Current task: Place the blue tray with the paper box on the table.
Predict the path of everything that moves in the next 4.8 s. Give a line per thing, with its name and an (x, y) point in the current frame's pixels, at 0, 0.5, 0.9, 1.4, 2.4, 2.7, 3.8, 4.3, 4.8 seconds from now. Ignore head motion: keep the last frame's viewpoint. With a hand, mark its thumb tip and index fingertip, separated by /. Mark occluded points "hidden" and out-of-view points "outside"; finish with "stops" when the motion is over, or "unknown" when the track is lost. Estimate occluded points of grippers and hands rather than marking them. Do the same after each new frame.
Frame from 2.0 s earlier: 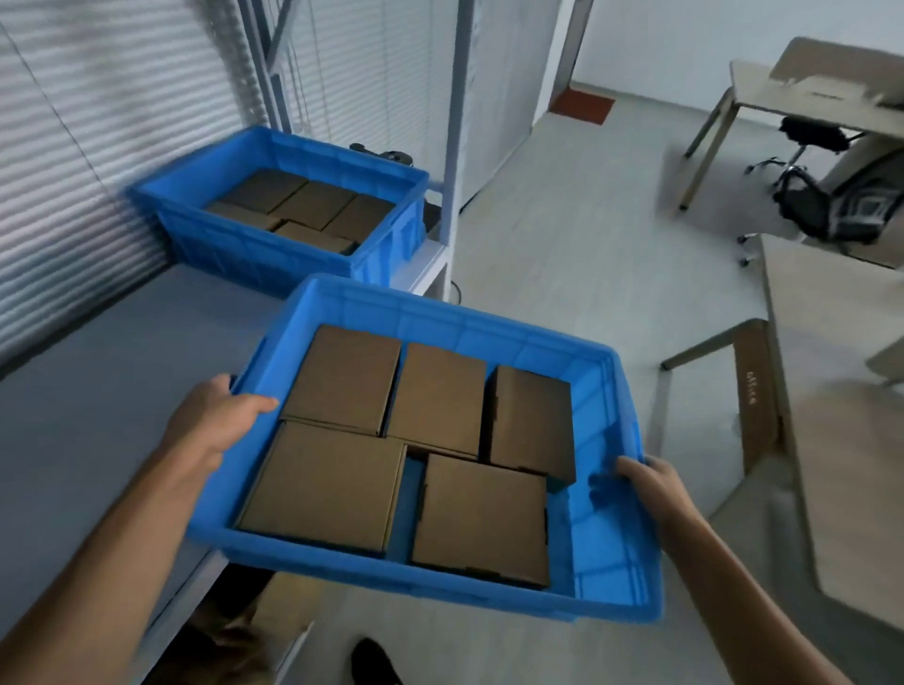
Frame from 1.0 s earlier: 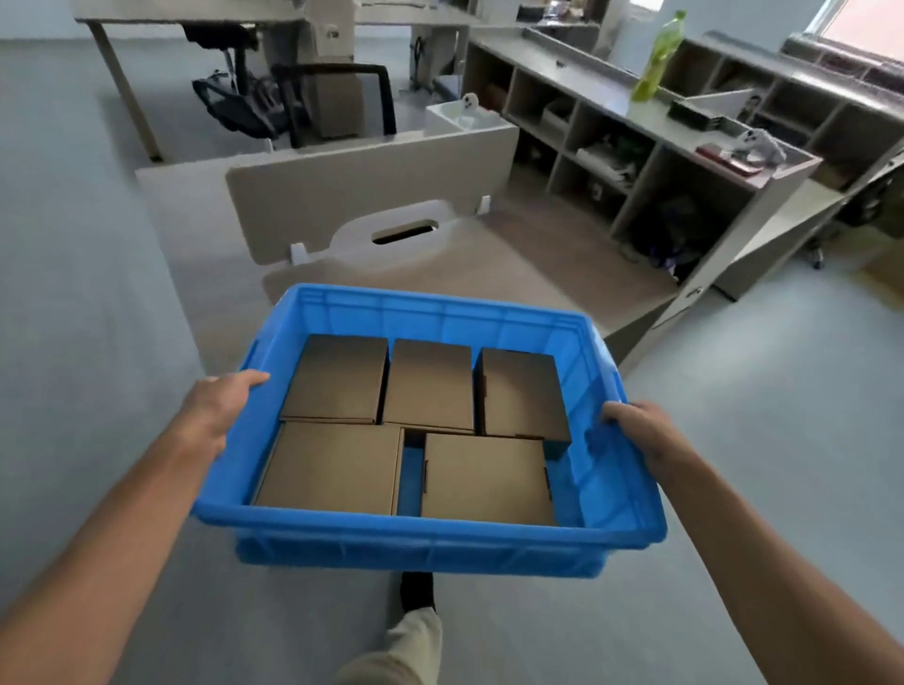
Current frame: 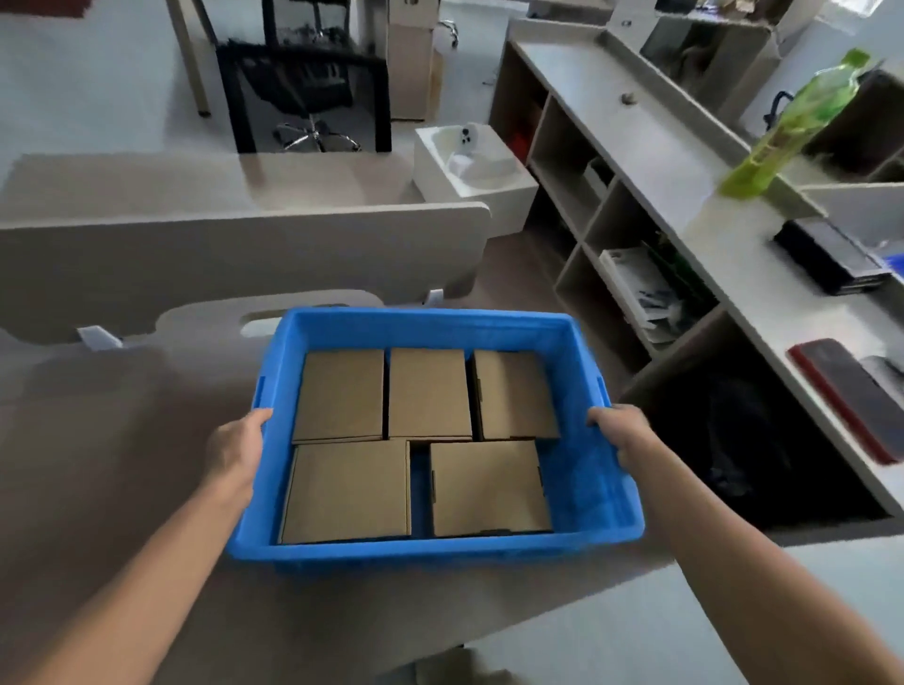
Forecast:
blue tray with cardboard boxes: (431, 435) (492, 390) (497, 396) (500, 382) (388, 457) stops
left hand: (270, 411)/(269, 429) (346, 396)/(342, 407) (356, 471)/(329, 459) (361, 459)/(348, 449) outside outside unknown
right hand: (583, 423)/(585, 422) (612, 369)/(610, 368) (647, 432)/(648, 425) (644, 410)/(644, 404) outside outside unknown

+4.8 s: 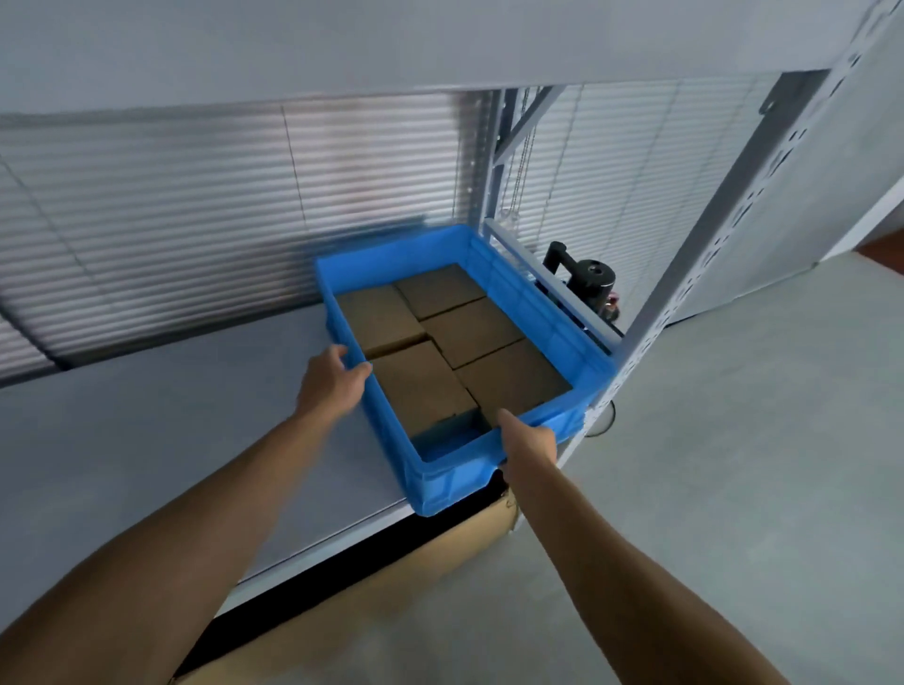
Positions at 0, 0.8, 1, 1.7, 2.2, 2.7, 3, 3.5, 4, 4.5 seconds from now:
blue tray with cardboard boxes: (459, 360) (496, 468) (524, 524) outside outside hidden hidden hidden hidden hidden
left hand: (370, 361)/(345, 355) (382, 373)/(371, 366) (413, 408)/(400, 399) outside outside outside outside outside outside unknown
right hand: (495, 417)/(507, 429) (634, 615)/(634, 604) outside unknown

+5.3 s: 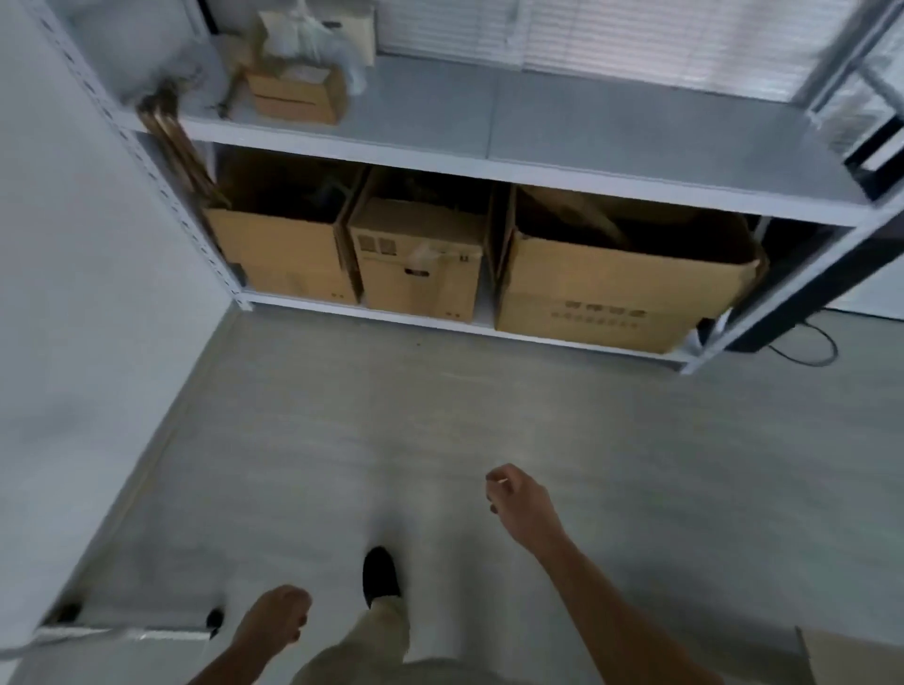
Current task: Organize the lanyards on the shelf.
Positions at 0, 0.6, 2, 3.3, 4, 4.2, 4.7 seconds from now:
bunch of brown lanyards with badges: (172, 130) (172, 130) (161, 101) (142, 8) outside outside (165, 1)
left hand: (301, 608)/(301, 617) (235, 325)/(240, 327) (166, 114)/(166, 128) outside/(165, 19) outside outside outside
right hand: (489, 490)/(485, 491) (420, 364)/(420, 368) (188, 112)/(187, 120) outside outside outside outside

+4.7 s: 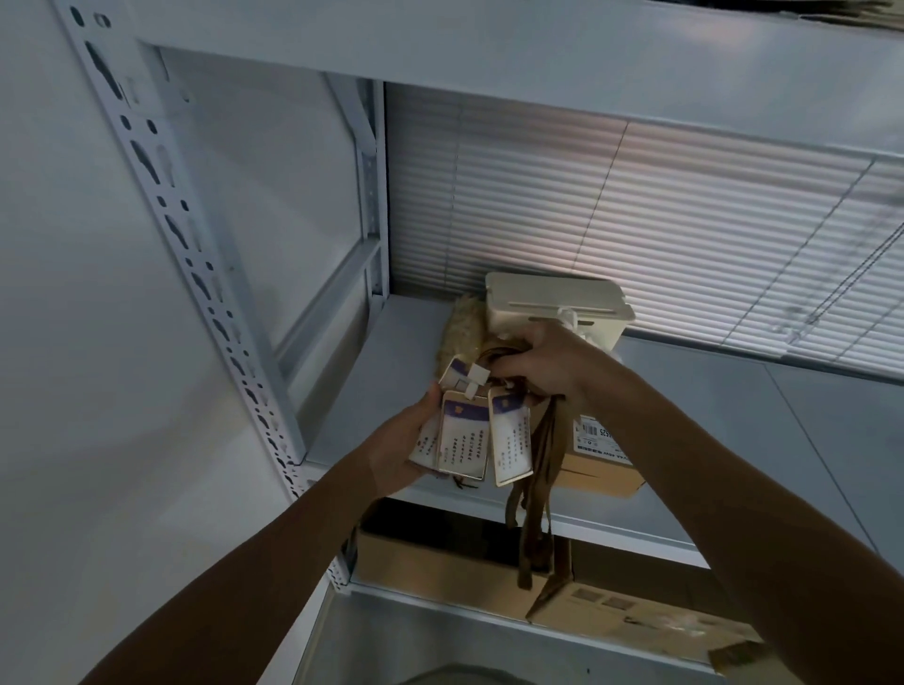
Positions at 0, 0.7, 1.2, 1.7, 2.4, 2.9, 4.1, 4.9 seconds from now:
bunch of brown lanyards with badges: (494, 431) (492, 424) (472, 446) (463, 451) (446, 476) (447, 432) (436, 293) (417, 373)
left hand: (434, 382)/(475, 401) (499, 422)/(503, 420) (478, 456)/(489, 446) (452, 457)/(473, 461) (447, 478)/(460, 485) (430, 439)/(430, 424) (386, 254)/(398, 260) (410, 326)/(407, 329)
right hand: (485, 370)/(487, 361) (488, 365)/(490, 368) (460, 392)/(463, 393) (453, 391)/(440, 390) (429, 437)/(434, 438) (423, 390)/(435, 396) (448, 346)/(444, 348) (408, 412)/(412, 407)

